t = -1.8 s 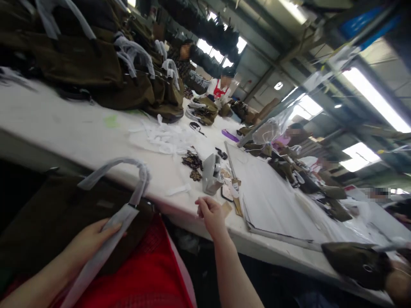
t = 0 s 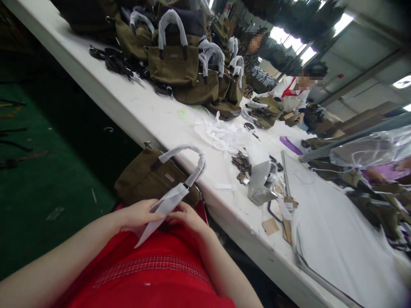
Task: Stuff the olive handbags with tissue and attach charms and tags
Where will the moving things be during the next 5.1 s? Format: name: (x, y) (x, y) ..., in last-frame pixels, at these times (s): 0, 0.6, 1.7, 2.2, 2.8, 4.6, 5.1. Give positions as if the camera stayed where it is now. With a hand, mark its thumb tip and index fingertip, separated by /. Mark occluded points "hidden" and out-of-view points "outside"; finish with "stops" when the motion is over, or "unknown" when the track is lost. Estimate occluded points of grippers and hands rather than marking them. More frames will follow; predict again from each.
left hand: (167, 216)/(168, 209) (147, 217)/(161, 202) unknown
right hand: (167, 214)/(166, 208) (162, 204)/(155, 208) (284, 189)/(271, 189) (280, 194)/(273, 196) (175, 208)/(174, 212) (273, 233)/(271, 234) (280, 234)/(274, 233)

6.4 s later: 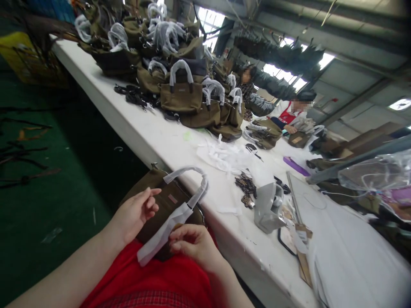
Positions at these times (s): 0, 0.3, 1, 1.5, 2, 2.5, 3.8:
olive handbag with white-wrapped handles: (162, 205) (161, 205) (156, 208) (152, 206) (152, 207) (152, 208) (154, 213)
brown hang tag: (168, 239) (146, 227) (160, 193) (153, 190) hidden hidden hidden
left hand: (153, 189)/(159, 191) (156, 176)/(160, 184) (167, 185)/(170, 188) (165, 187)/(167, 194) (166, 187)/(166, 195) (166, 187)/(165, 196) (168, 191)/(167, 200)
right hand: (172, 248)/(170, 239) (160, 217)/(156, 219) (172, 182)/(171, 184) (168, 182)/(168, 193) (167, 183)/(167, 194) (167, 186)/(166, 191) (170, 187)/(168, 191)

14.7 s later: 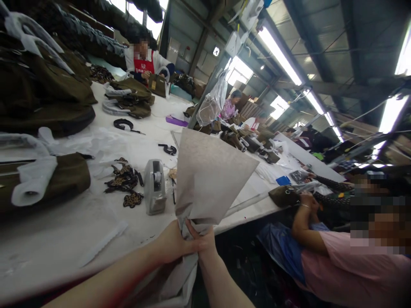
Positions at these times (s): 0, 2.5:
right hand: (186, 221)/(188, 212) (203, 191)/(207, 190)

